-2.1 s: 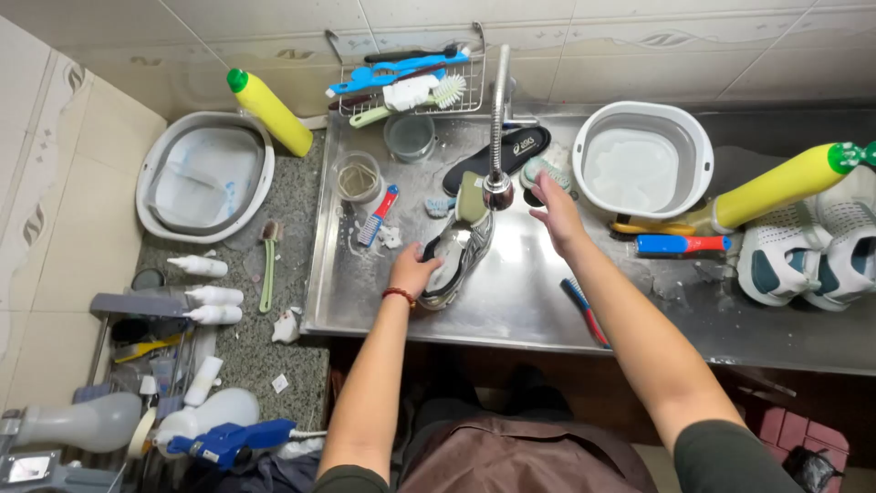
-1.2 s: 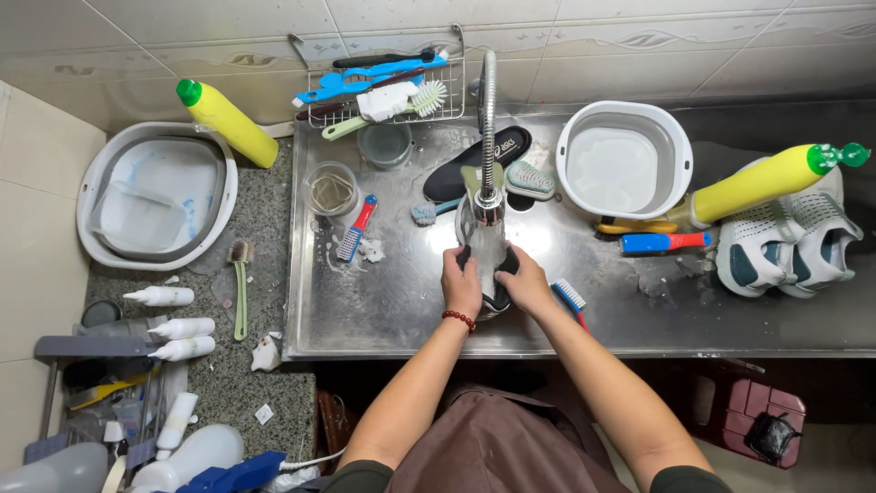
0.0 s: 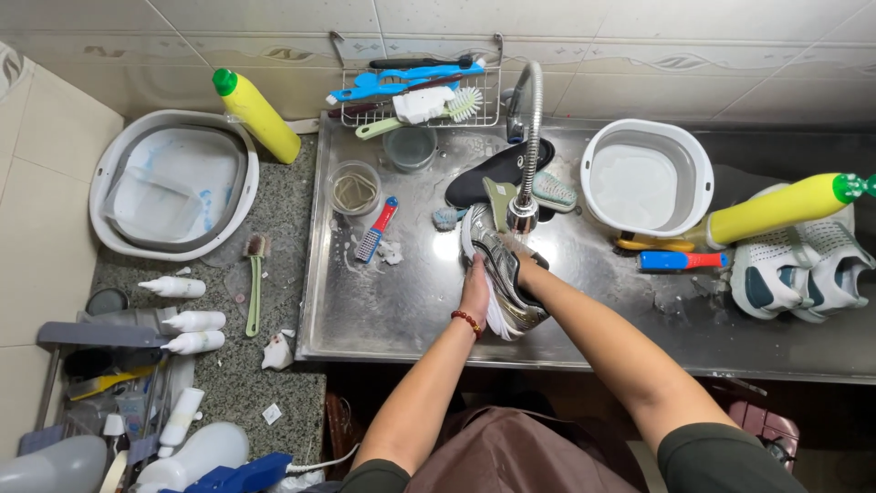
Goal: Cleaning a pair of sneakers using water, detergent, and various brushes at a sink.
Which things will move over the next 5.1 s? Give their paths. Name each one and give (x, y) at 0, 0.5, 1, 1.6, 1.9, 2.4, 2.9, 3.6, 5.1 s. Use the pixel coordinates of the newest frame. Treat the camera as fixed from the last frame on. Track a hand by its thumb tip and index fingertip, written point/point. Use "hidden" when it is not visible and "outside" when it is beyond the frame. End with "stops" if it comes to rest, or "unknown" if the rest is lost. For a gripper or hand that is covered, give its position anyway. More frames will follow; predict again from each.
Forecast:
silver and beige mesh sneaker: (501, 270) (502, 266) (502, 275) (519, 283) (543, 275) (558, 278) (558, 289) (547, 289) (531, 262)
left hand: (475, 253)/(484, 254) (477, 250)/(484, 251) (485, 259)/(480, 246) (500, 258)/(511, 239) (511, 254)/(523, 240) (519, 235)/(530, 232) (511, 239)/(524, 226) (506, 245)/(519, 231) (493, 225)/(507, 216)
right hand: (486, 254)/(488, 241) (487, 253)/(483, 241) (509, 250)/(499, 250) (552, 261)/(527, 254) (552, 270)/(548, 268) (567, 288)/(570, 276) (550, 300)/(547, 291) (557, 313)/(555, 289) (565, 305)/(549, 278)

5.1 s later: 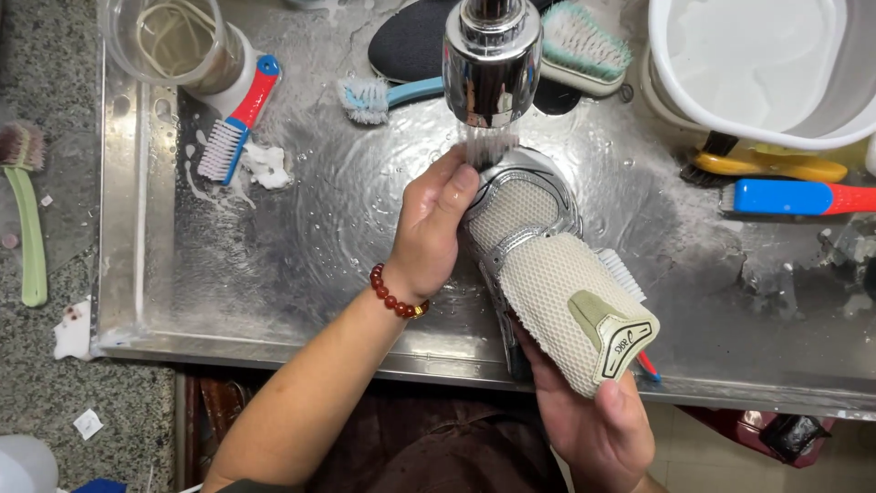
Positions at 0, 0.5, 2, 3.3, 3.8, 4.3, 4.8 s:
silver and beige mesh sneaker: (547, 267) (547, 255) (543, 213) (535, 232) (545, 239) (543, 221) (536, 232)
left hand: (468, 172)/(505, 143) (499, 205)/(506, 135) (435, 137)/(453, 117) (438, 141)/(468, 124) (465, 137)/(479, 116) (488, 128)/(476, 97) (450, 121)/(481, 126)
right hand: (614, 384)/(580, 292) (614, 364)/(576, 283) (597, 187)/(548, 168) (619, 156)/(497, 163) (639, 175)/(518, 172) (637, 156)/(522, 153) (624, 173)/(516, 170)

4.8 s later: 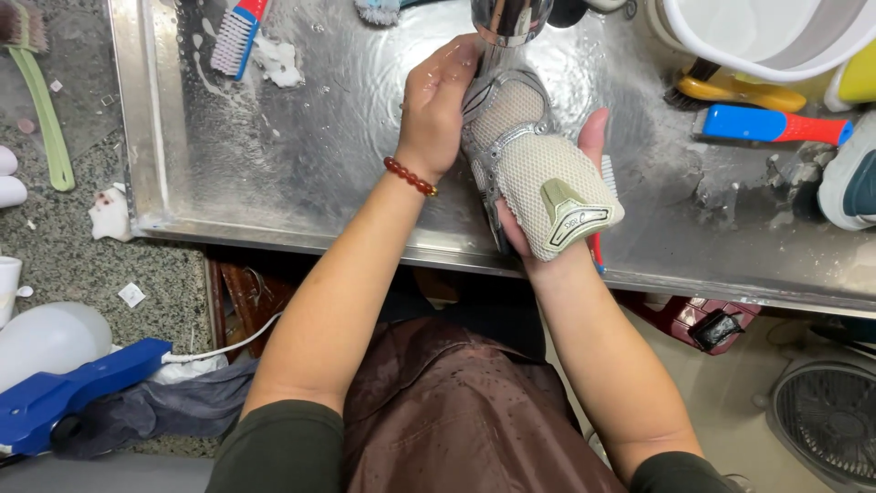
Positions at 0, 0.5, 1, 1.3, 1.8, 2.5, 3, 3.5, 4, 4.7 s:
silver and beige mesh sneaker: (531, 162) (490, 135) (441, 110) (436, 114) (438, 165) (414, 273) (450, 272) (394, 185) (339, 177) (113, 335)
blue spray gun with white tank: (71, 383) (71, 383) (71, 383) (71, 383) (71, 383) (71, 383) (71, 383) (71, 383) (71, 383) (50, 414)
left hand: (468, 54)/(492, 57) (398, 53)/(455, 20) (328, 69)/(361, 9) (319, 66)/outside (404, 168)/(347, 33) (528, 342)/(657, 258) (409, 368)/(356, 301) (349, 211)/(359, 168) (258, 189)/(304, 148) outside/(66, 239)
right hand: (611, 116)/(522, 107) (566, 72)/(486, 84) (521, 67)/(502, 74) (510, 78)/(507, 84) outside (556, 168)/(575, 95) (502, 296)/(531, 202) (440, 281)/(457, 254) (509, 282)/(534, 239) (90, 480)/(57, 417)

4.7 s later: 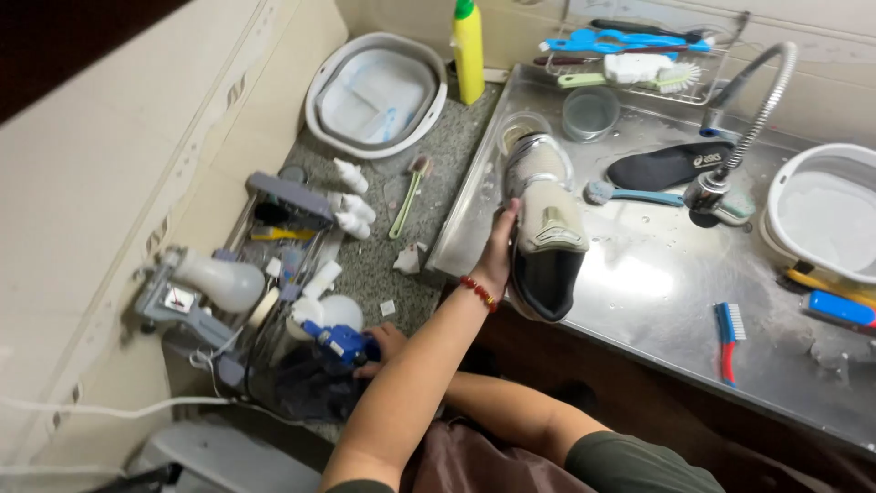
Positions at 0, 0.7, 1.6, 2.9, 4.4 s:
silver and beige mesh sneaker: (545, 226) (539, 195) (615, 288) (609, 284) (618, 277)
blue spray gun with white tank: (339, 340) (538, 354) (732, 393) (729, 389) (737, 379)
left hand: (510, 201)/(535, 197) (532, 156)/(553, 179) (625, 264)/(595, 278) (616, 258)/(600, 276) (630, 251)/(618, 270)
right hand: (359, 377)/(361, 332) (547, 389)/(547, 363) (706, 427)/(727, 423) (715, 421)/(729, 410) (719, 411)/(735, 396)

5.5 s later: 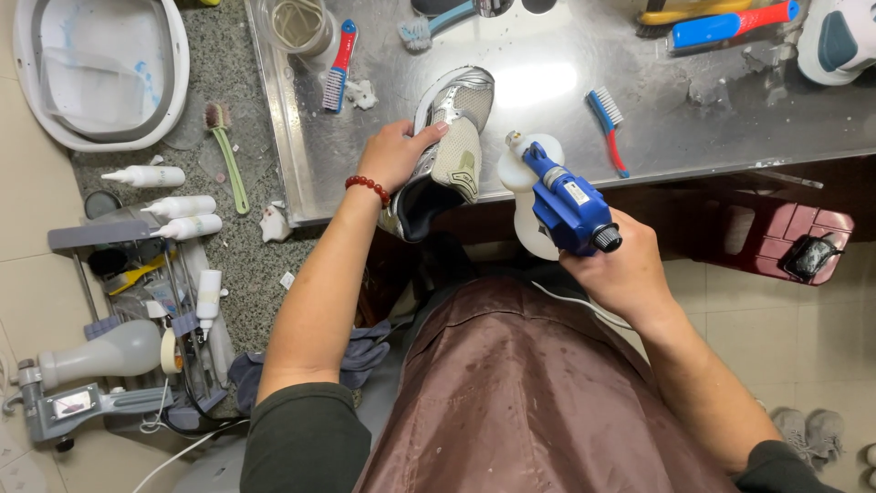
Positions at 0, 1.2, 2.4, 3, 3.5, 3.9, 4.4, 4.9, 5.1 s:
silver and beige mesh sneaker: (441, 151) (440, 148) (438, 144) (445, 105) stops
blue spray gun with white tank: (563, 203) (567, 208) (597, 227) (595, 216) (581, 207) (578, 207) (575, 206) (563, 206) (576, 206)
left hand: (443, 128)/(416, 147) (436, 127)/(418, 145) (415, 106)/(443, 119) (437, 100)/(409, 93) (434, 104)/(411, 93) stops
right hand: (566, 252)/(566, 221) (573, 253)/(573, 227) (588, 273)/(598, 243) (583, 262)/(596, 230) (578, 255)/(585, 225) (577, 254)/(579, 225) (575, 250)/(576, 217) (565, 257)/(564, 227) (574, 249)/(579, 222)

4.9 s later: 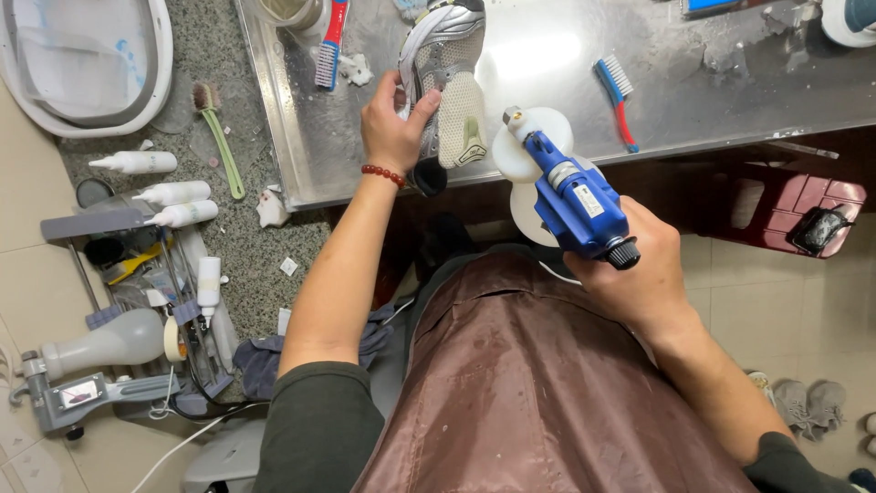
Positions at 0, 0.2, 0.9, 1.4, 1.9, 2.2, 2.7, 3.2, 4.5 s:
silver and beige mesh sneaker: (443, 96) (442, 97) (442, 113) (443, 135) (444, 135) (445, 134) (448, 129) (448, 129) (457, 128)
blue spray gun with white tank: (569, 196) (583, 196) (600, 190) (597, 192) (591, 191) (592, 191) (590, 195) (587, 195) (593, 188)
left hand: (438, 95)/(409, 82) (436, 94)/(410, 83) (417, 77)/(441, 88) (430, 97)/(452, 118) (429, 96)/(450, 116) (432, 97)/(450, 116) (433, 97)/(446, 120) (432, 100)/(445, 119) (452, 106)/(437, 128)
right hand: (571, 249)/(571, 219) (581, 241)/(586, 213) (582, 238)/(599, 210) (587, 241)/(598, 213) (583, 240)/(593, 214) (582, 238)/(595, 213) (587, 242)/(594, 215) (585, 240)/(592, 214) (587, 234)/(600, 210)

